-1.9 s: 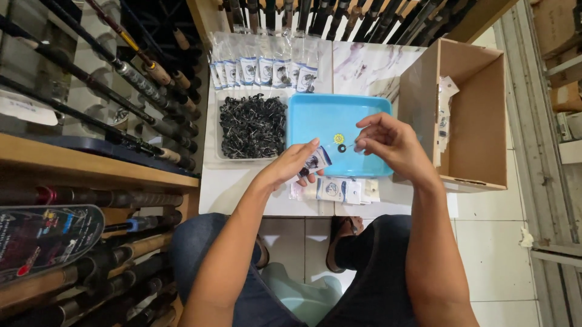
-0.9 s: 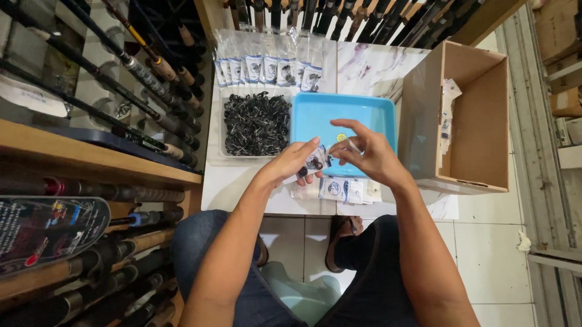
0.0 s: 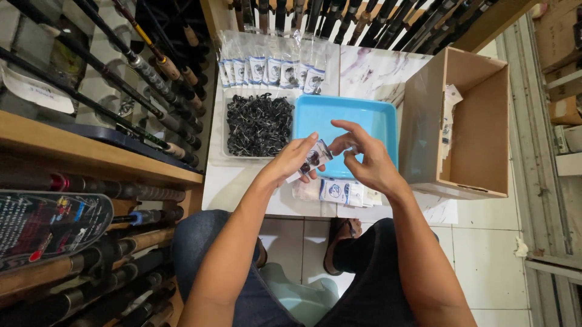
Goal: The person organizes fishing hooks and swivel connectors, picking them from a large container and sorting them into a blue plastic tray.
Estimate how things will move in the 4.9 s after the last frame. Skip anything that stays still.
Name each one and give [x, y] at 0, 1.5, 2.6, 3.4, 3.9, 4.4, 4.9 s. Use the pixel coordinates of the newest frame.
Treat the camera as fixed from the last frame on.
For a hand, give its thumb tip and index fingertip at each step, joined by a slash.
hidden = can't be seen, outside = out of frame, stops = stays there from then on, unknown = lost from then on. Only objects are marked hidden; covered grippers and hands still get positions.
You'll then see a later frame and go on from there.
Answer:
small clear packet with blue-white label: [315, 157] [334, 57] [310, 81] stops
handful of black swivels and hooks: hidden hidden hidden hidden hidden [247, 106] [247, 86]
left hand: [319, 133]/[325, 150] [243, 96]/[248, 85] [187, 91]/[190, 78] [186, 90]/[188, 78] [190, 90]/[192, 79] [191, 91]/[193, 79] [184, 95]/[189, 80]
right hand: [350, 156]/[330, 121] [347, 56]/[348, 57] [255, 145]/[245, 131] [249, 138]/[243, 106] [244, 143]/[241, 116] [249, 112]/[246, 102] [249, 96]/[251, 90]

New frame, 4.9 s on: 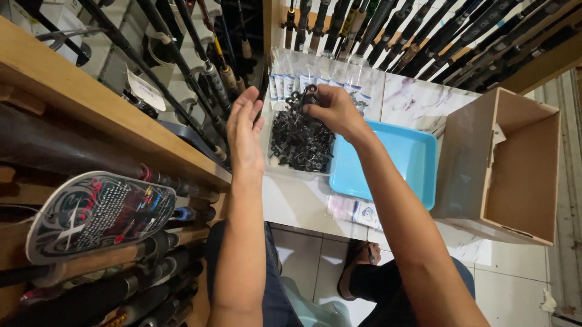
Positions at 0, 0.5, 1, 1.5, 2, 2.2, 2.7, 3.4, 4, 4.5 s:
handful of black swivels and hooks: [302, 102] [287, 128] [286, 132] [289, 133] [295, 133] [295, 133] [292, 134] [295, 135] [307, 138] [303, 138]
small black ring fitting: hidden hidden hidden hidden hidden [326, 100] [350, 141] [342, 141] stops
left hand: [249, 104]/[254, 90] [275, 115]/[288, 111] [279, 117]/[291, 113] [280, 117]/[291, 113] [280, 117]/[289, 113] [279, 118]/[287, 114] [277, 118]/[285, 113] [281, 117]/[289, 114] [296, 119]/[305, 118] [290, 118]/[299, 117]
right hand: [303, 111]/[305, 105] [292, 123]/[293, 117] [291, 114]/[283, 110] [294, 110]/[291, 105] [302, 105]/[301, 100] [331, 96]/[328, 93] [355, 141]/[351, 139] [350, 130]/[353, 126] [312, 113]/[307, 107] [361, 129]/[364, 126]

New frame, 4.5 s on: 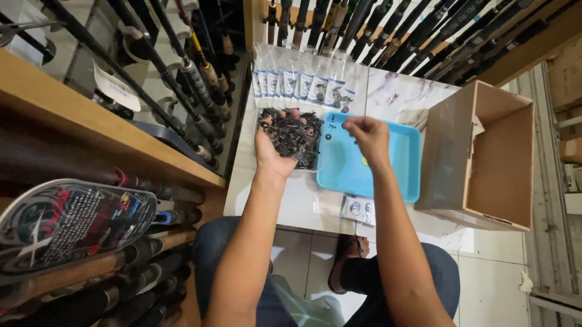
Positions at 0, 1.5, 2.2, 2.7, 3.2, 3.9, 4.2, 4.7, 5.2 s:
handful of black swivels and hooks: [288, 135] [298, 144] [298, 142] [297, 141] [296, 140] [303, 143] [299, 148] [303, 146] [306, 146]
left hand: [274, 115]/[283, 114] [286, 120]/[296, 122] [285, 117]/[294, 119] [283, 117]/[292, 118] [283, 116]/[291, 117] [289, 118]/[297, 121] [292, 118]/[303, 121] [292, 120]/[303, 122] [296, 125]/[306, 125]
right hand: [346, 125]/[349, 121] [291, 123]/[288, 121] [325, 109]/[323, 100] [338, 136]/[339, 136] [328, 142]/[334, 135] [316, 115]/[312, 111] [292, 138]/[291, 131] [304, 133]/[303, 130] [319, 123]/[303, 117]

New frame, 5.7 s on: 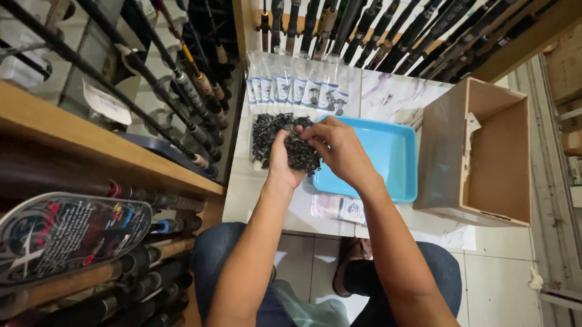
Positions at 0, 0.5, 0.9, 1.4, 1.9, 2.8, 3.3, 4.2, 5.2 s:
small black ring fitting: hidden hidden [329, 183] [329, 183] [329, 183] [329, 183] [359, 144] [359, 147] hidden
right hand: [312, 142]/[302, 137] [332, 130]/[334, 114] [357, 140]/[359, 124] [358, 151]/[348, 148] [352, 141]/[355, 145] [338, 171]/[339, 168] [363, 149]/[357, 149] [356, 151]/[357, 146] [351, 141]/[348, 137]

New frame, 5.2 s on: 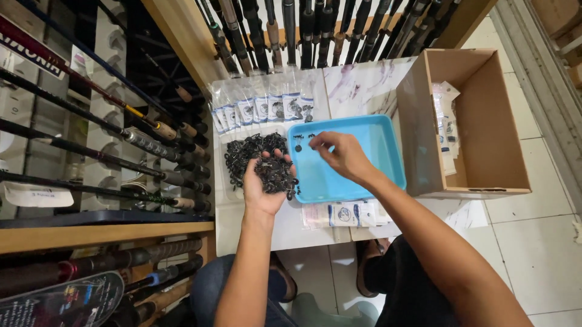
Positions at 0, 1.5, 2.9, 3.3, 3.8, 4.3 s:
right hand: [317, 146]/[311, 143] [333, 155]/[332, 152] [290, 167]/[291, 157] [296, 171]/[291, 165] [310, 156]/[306, 149] [338, 163]/[336, 161]

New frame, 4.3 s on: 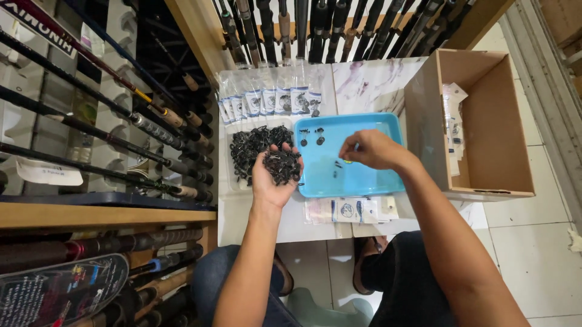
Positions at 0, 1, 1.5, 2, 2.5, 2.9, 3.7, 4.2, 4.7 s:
small black ring fitting: hidden [353, 133] [354, 135] [346, 134] [337, 138] [337, 138] [337, 138] [337, 138] hidden
small black ring fitting: hidden hidden [357, 149] [357, 149] hidden hidden [351, 149] [338, 137] hidden
right hand: [345, 160]/[343, 158] [369, 140]/[365, 135] [376, 133]/[357, 136] [349, 135]/[347, 131] [342, 140]/[337, 141] [344, 136]/[344, 132] [350, 149]/[354, 148] [337, 137]/[339, 137] [330, 135]/[335, 132]

